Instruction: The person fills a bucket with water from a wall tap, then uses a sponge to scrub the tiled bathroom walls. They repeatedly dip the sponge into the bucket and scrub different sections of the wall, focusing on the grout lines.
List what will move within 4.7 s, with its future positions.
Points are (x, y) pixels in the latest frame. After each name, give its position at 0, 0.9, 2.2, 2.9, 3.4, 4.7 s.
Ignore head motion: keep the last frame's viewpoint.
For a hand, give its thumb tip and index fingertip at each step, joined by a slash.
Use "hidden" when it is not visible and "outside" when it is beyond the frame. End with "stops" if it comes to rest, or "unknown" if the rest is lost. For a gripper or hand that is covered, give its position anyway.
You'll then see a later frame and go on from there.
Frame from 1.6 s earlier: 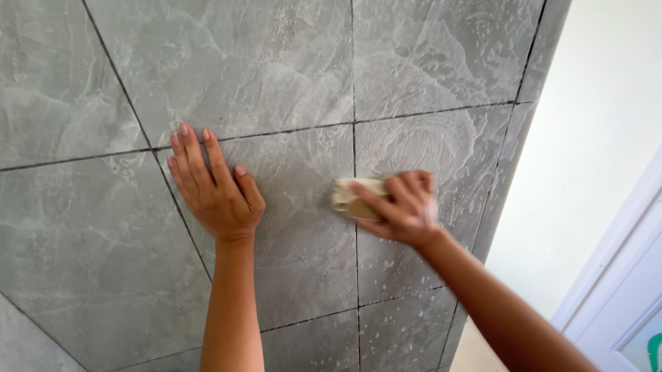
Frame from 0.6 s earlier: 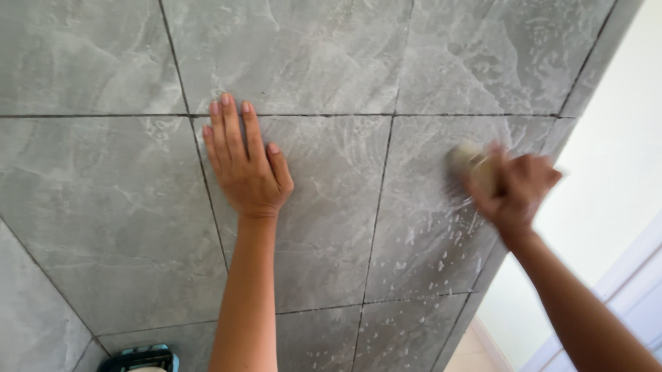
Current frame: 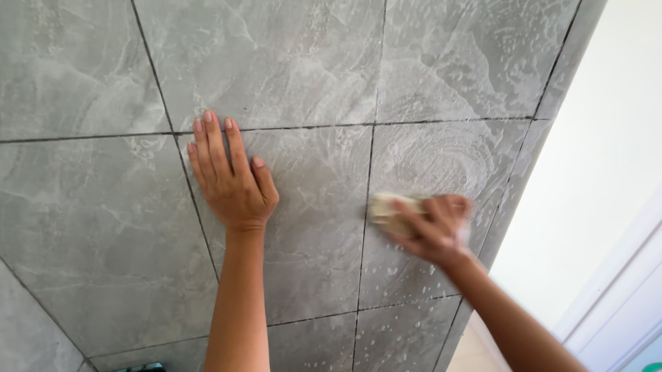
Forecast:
beige scrub brush: (405, 215) (304, 110) (189, 99) (263, 110) (290, 81) outside
right hand: (385, 223)/(397, 195) (299, 125)/(312, 76) (401, 110)/(419, 111) (396, 120)/(414, 127) (400, 117)/(413, 130) (404, 116)/(416, 128)

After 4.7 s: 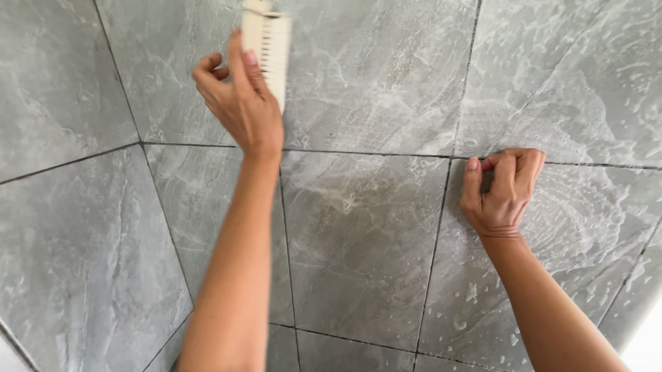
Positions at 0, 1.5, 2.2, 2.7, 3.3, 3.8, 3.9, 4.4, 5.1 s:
beige scrub brush: (264, 57) outside outside hidden hidden hidden hidden outside (160, 56)
left hand: (264, 59)/(248, 33) (366, 32)/outside outside unknown
right hand: (474, 160)/(486, 172) (536, 77)/(537, 106) (555, 64)/(544, 97) (547, 71)/(542, 101) (547, 70)/(543, 95) (539, 83)/(535, 109) (535, 87)/(533, 113) (539, 93)/(538, 111) (542, 99)/(526, 111)

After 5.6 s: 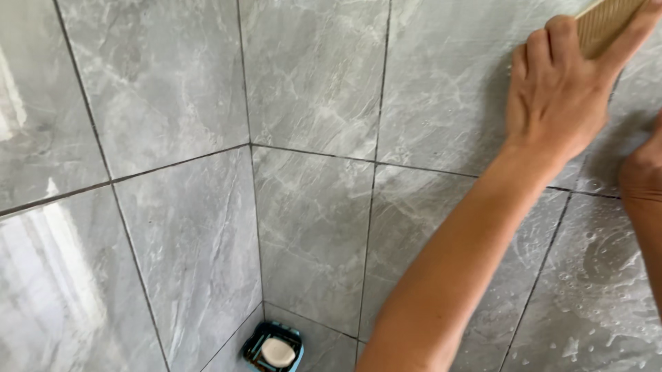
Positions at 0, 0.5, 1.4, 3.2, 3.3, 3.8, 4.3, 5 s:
beige scrub brush: (603, 25) (294, 89) (319, 111) (351, 143) (297, 156) (531, 135) (267, 155) (499, 118)
left hand: (569, 65)/(633, 8) (321, 108)/(293, 64) (338, 146)/(322, 111) (358, 165)/(363, 154) (317, 170)/(290, 138) (499, 168)/(552, 138) (290, 169)/(249, 141) (492, 158)/(519, 108)

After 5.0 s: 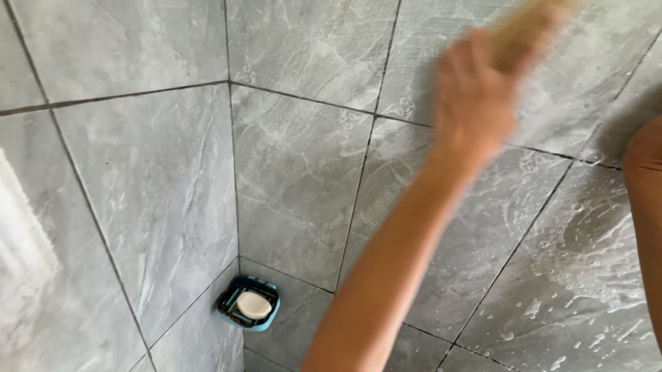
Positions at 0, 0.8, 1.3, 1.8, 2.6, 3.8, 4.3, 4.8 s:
beige scrub brush: (520, 36) outside outside outside outside (251, 20) outside outside
left hand: (500, 92)/(552, 18) outside outside outside outside (277, 55)/(228, 2) (582, 66)/outside (361, 28)/outside
right hand: outside/(641, 75) outside outside outside outside outside outside outside

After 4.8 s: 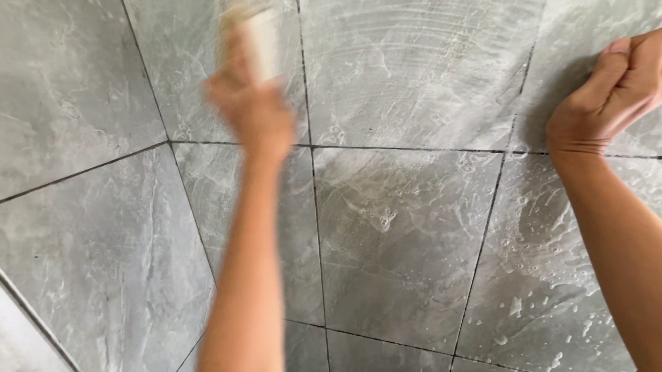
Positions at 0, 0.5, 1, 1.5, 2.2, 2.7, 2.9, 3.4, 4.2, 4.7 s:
beige scrub brush: (250, 46) (334, 35) (371, 28) (194, 97) (495, 70) (414, 243) (374, 324) outside outside outside
left hand: (271, 92)/(233, 29) (350, 70)/(338, 7) (381, 70)/outside (229, 131)/(171, 91) (461, 110)/(525, 63) (400, 279)/(424, 242) (374, 353)/(380, 314) outside outside outside
right hand: (628, 53)/(605, 73) (622, 52)/(596, 72) (631, 54)/(596, 74) (632, 40)/(603, 66) (604, 98)/(589, 106) (477, 309)/(482, 310) (472, 349)/(473, 340) outside outside outside

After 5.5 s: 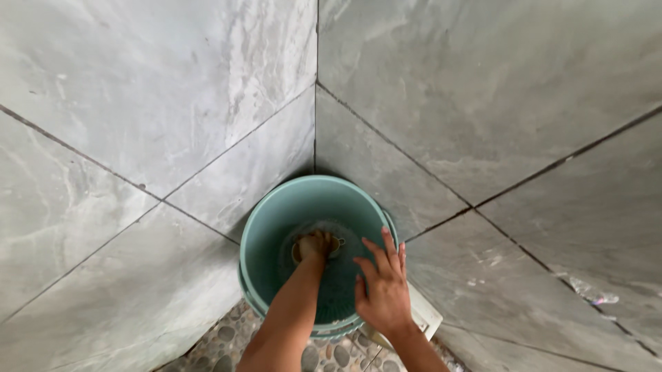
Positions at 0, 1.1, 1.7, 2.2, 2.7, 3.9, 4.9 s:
beige scrub brush: (318, 247) (333, 238) hidden hidden hidden hidden hidden
left hand: (324, 253)/(324, 236) (335, 255)/(322, 221) unknown
right hand: (363, 281)/(356, 263) (372, 278)/(373, 260) outside unknown

